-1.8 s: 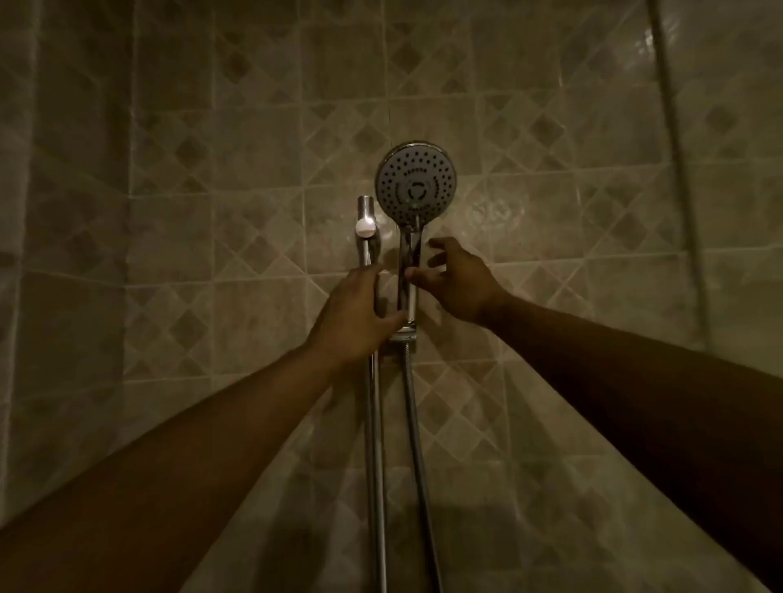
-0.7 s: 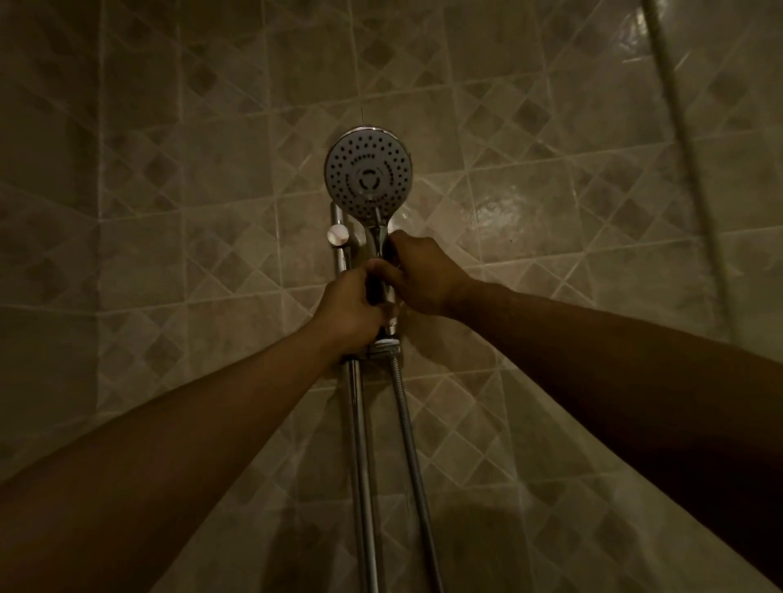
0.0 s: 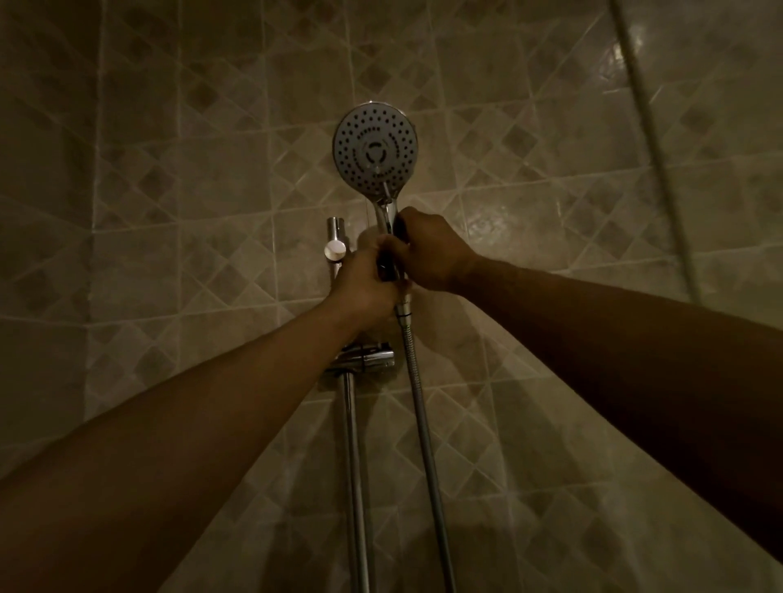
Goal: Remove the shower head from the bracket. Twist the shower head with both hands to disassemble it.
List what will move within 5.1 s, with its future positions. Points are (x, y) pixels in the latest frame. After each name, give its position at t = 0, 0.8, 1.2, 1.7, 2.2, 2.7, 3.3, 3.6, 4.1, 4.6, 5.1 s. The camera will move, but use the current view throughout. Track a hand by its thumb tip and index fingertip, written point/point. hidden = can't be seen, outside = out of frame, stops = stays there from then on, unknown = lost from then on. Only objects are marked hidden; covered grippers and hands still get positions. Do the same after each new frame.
chrome handheld shower head: (380, 182) (337, 293) (250, 536) outside outside hidden outside outside outside outside outside
flexible metal shower hose: (428, 459) outside outside hidden hidden outside outside outside hidden hidden hidden
left hand: (403, 286)/(399, 255) (381, 419)/(387, 392) outside outside unknown
right hand: (382, 233)/(396, 237) (345, 352)/(358, 350) outside outside unknown

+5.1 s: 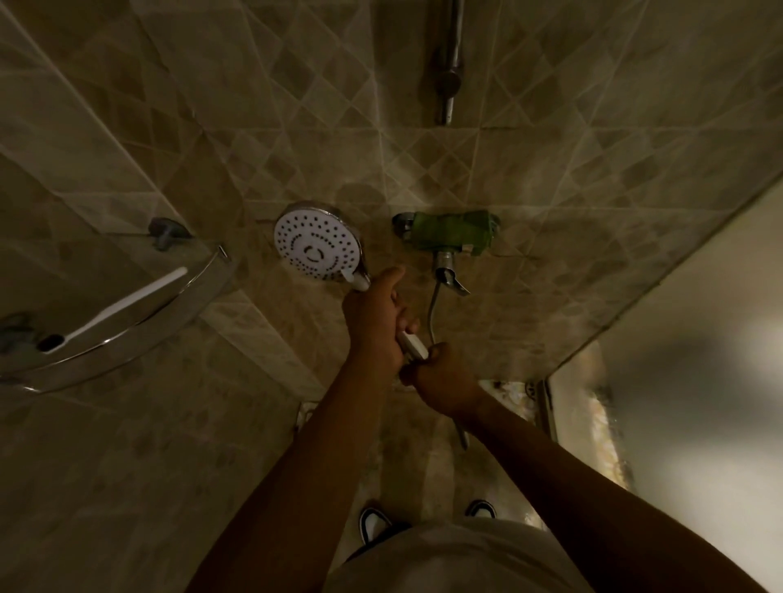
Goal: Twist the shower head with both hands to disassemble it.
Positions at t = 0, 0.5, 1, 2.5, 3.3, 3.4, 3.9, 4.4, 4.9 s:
chrome handheld shower head: (338, 263) (351, 244) (355, 249) (353, 235) (359, 230) (357, 230) (339, 241) (346, 212) (345, 225)
flexible metal shower hose: (464, 438) (454, 448) (470, 431) (470, 421) (460, 418) (463, 418) (462, 415) (450, 426) (464, 411)
left hand: (407, 272)/(392, 298) (410, 263)/(394, 296) (406, 257)/(392, 290) (413, 268)/(407, 266) (420, 297)/(414, 248) (419, 296)/(412, 250) (421, 280)/(401, 274) (433, 252)/(455, 253) (429, 238)/(420, 278)
right hand: (402, 378)/(413, 377) (410, 391)/(440, 382) (410, 371)/(423, 376) (415, 346)/(424, 357) (415, 350)/(430, 353) (415, 349)/(432, 354) (409, 350)/(424, 354) (406, 371)/(429, 364) (412, 357)/(425, 354)

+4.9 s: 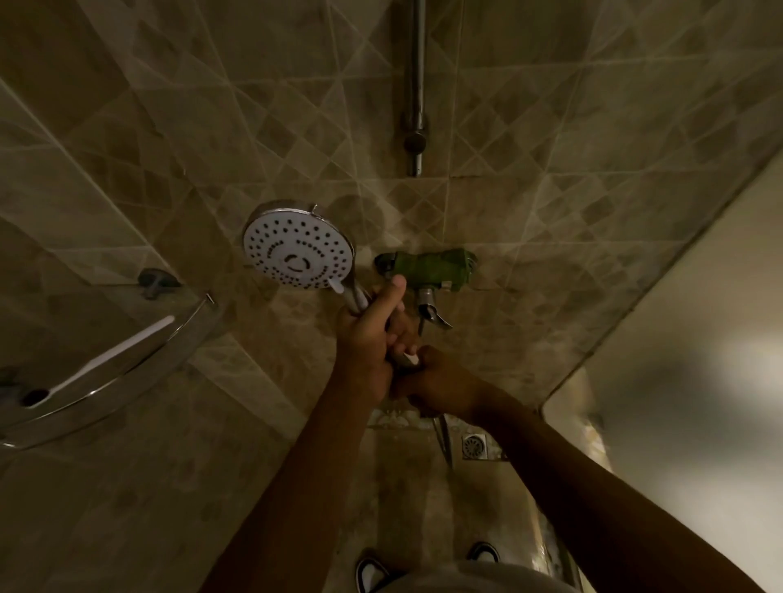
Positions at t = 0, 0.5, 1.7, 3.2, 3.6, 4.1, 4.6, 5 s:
chrome handheld shower head: (324, 271) (343, 262) (352, 252) (349, 249) (369, 236) (363, 231) (375, 221) (370, 226)
left hand: (403, 281)/(396, 319) (409, 299)/(400, 307) (415, 280)/(400, 325) (431, 320)/(404, 303) (443, 275)/(443, 309) (426, 274)/(407, 297) (410, 292)/(415, 261) (425, 323)/(429, 285)
right hand: (393, 394)/(406, 391) (393, 383)/(402, 380) (405, 402)/(419, 395) (409, 406)/(434, 389) (410, 404)/(441, 383) (396, 380)/(409, 376) (405, 373)/(421, 364) (417, 391)/(445, 372)

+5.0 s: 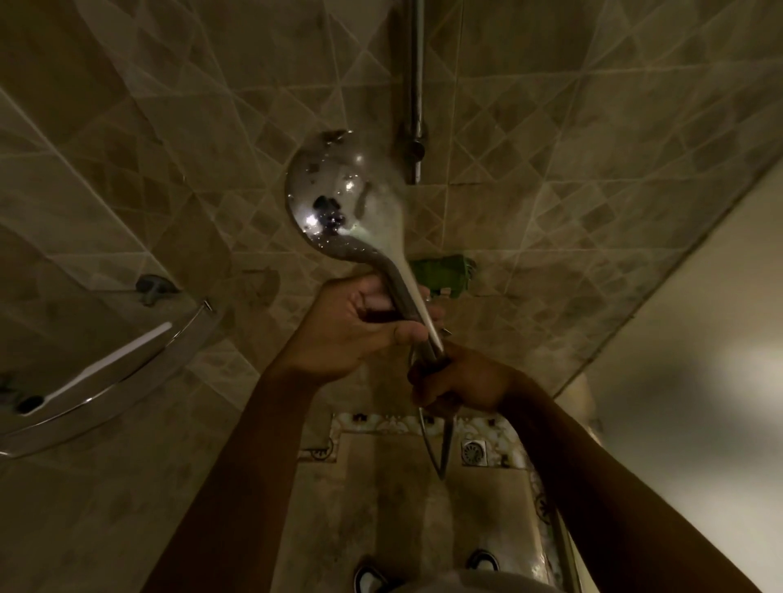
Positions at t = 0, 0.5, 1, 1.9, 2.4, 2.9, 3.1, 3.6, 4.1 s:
chrome handheld shower head: (367, 235) (354, 224) (374, 218) (401, 213) (368, 226) (372, 229) (361, 228) (379, 216) (371, 226)
flexible metal shower hose: (447, 446) (453, 458) (455, 448) (454, 451) (452, 452) (456, 454) (451, 441) (456, 450) (462, 452)
left hand: (422, 333)/(427, 295) (456, 288)/(463, 281) (462, 256)/(448, 286) (428, 307)/(433, 273) (451, 308)/(443, 296) (446, 257)/(440, 296) (442, 255)/(432, 283) (417, 285)/(448, 251) (428, 283)/(430, 274)
right hand: (414, 401)/(442, 382) (416, 411)/(444, 387) (413, 386)/(435, 384) (412, 385)/(444, 373) (414, 408)/(444, 388) (410, 395)/(440, 388) (405, 382)/(424, 379) (423, 393)/(450, 376) (424, 402)/(454, 385)

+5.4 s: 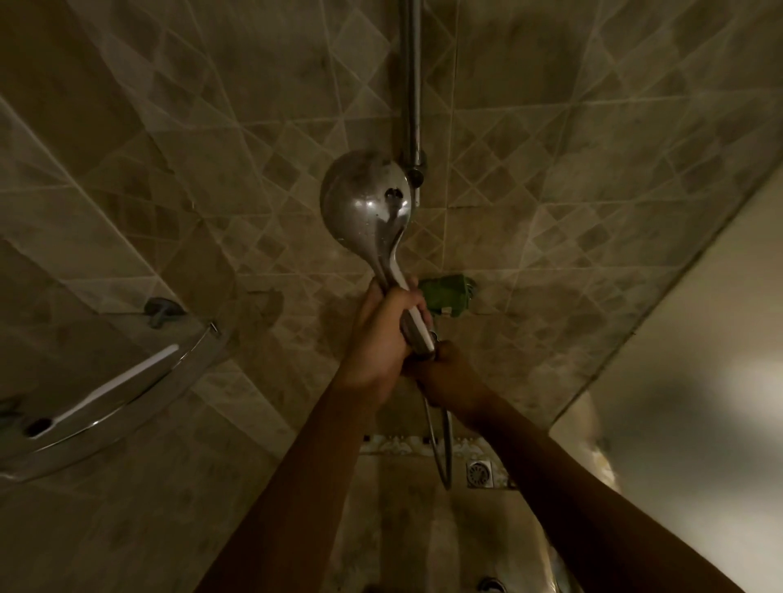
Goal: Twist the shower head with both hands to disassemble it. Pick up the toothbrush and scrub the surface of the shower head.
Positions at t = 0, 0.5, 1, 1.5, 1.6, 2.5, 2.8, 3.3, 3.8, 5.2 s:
chrome handheld shower head: (377, 238) (355, 255) (372, 254) (366, 248) (367, 253) (374, 192) (361, 48) outside outside outside
flexible metal shower hose: (448, 455) (451, 456) (442, 462) (446, 465) (448, 464) (450, 421) (450, 335) (485, 89) outside outside
left hand: (415, 291)/(419, 284) (429, 313)/(413, 300) (440, 287)/(429, 298) (431, 272)/(420, 302) (431, 276)/(419, 304) (401, 244)/(399, 241) (396, 127)/(391, 122) outside outside outside
right hand: (399, 368)/(404, 372) (406, 370)/(416, 377) (396, 387)/(397, 383) (389, 384)/(400, 391) (391, 386)/(403, 395) (423, 269)/(413, 272) (422, 129)/(428, 141) outside outside outside

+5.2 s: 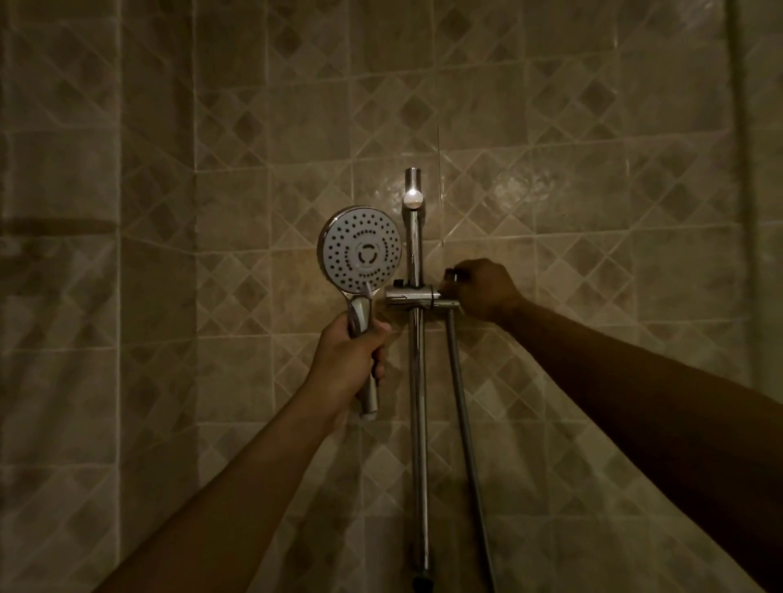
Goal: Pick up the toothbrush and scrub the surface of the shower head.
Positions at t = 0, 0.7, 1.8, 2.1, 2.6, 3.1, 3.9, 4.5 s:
chrome handheld shower head: (360, 284) (357, 308) (6, 513) outside outside outside outside outside
flexible metal shower hose: (469, 440) (465, 453) (475, 557) stops
left hand: (384, 325)/(382, 328) (378, 350)/(376, 353) (43, 574)/(27, 589) outside outside outside outside outside
right hand: (441, 283)/(448, 285) (444, 286)/(455, 276) (98, 577)/(127, 522) outside outside outside outside outside

